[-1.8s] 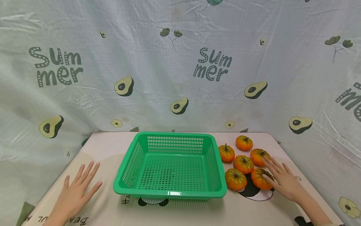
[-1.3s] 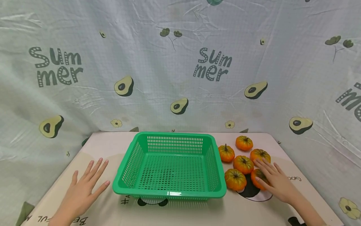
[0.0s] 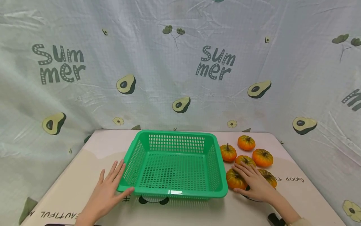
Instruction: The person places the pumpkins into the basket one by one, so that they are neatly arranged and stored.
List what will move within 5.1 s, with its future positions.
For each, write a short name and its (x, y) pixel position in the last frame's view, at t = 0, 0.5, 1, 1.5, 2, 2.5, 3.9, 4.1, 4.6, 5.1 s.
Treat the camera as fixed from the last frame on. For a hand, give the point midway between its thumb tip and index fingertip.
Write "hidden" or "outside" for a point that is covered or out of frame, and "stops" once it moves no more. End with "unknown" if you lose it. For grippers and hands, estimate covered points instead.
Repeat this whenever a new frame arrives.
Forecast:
small orange pumpkin: (236, 180) (236, 180) (236, 179) (236, 179) (237, 175) (239, 166) (217, 151) (214, 150) (206, 148) (202, 151)
right hand: (230, 177) (229, 177) (228, 177) (226, 177) (230, 173) (233, 165) (210, 148) (206, 147) (198, 148) (194, 151)

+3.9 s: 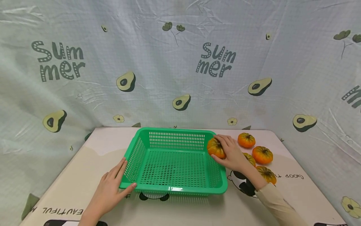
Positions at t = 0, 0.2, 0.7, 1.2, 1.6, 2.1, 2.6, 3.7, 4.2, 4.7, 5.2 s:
small orange pumpkin: (217, 148) (213, 147) (206, 146) (202, 149) (201, 151) (197, 154) stops
right hand: (210, 146) (206, 145) (198, 145) (194, 149) (194, 152) (194, 153) (194, 151) (215, 160) (228, 164) (248, 167) (261, 169)

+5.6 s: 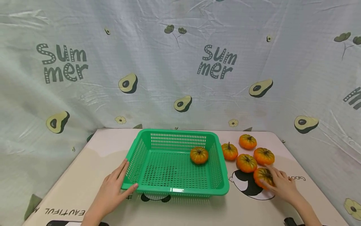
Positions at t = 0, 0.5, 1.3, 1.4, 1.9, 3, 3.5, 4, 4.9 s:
small orange pumpkin: (264, 178) (263, 177) (264, 176) (265, 176) (257, 169) (234, 160) (226, 159) (215, 160) (206, 165)
right hand: (259, 173) (257, 175) (257, 174) (258, 173) (251, 164) (228, 158) (219, 157) (207, 159) (199, 165)

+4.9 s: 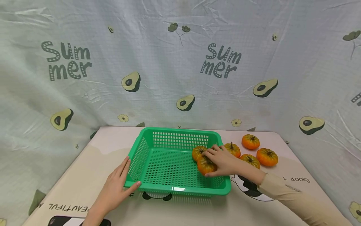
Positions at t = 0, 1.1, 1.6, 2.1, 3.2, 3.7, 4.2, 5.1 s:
small orange pumpkin: (208, 165) (204, 171) stops
right hand: (200, 165) (198, 169) (200, 165) (210, 161) (241, 158) (245, 157) (243, 158) (242, 160)

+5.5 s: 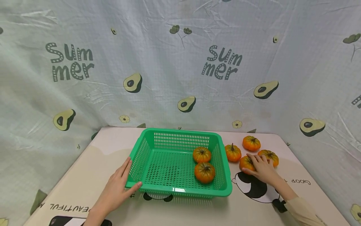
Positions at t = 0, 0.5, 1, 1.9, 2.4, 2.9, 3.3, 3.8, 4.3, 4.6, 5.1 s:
small orange pumpkin: (249, 164) (249, 164) (248, 164) (245, 159) (234, 149) (219, 141) (207, 134) (190, 132) (181, 139) (181, 143) (184, 148)
right hand: (242, 161) (242, 161) (242, 160) (237, 156) (227, 147) (211, 139) (199, 133) (182, 131) (174, 137) (174, 142) (177, 147)

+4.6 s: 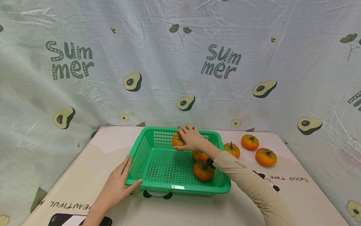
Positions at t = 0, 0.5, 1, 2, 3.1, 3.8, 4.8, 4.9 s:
small orange pumpkin: (180, 141) (183, 147) (185, 148) (182, 153) stops
right hand: (173, 140) (176, 145) (178, 147) (177, 153) (185, 153) (211, 157) (230, 145) (230, 144)

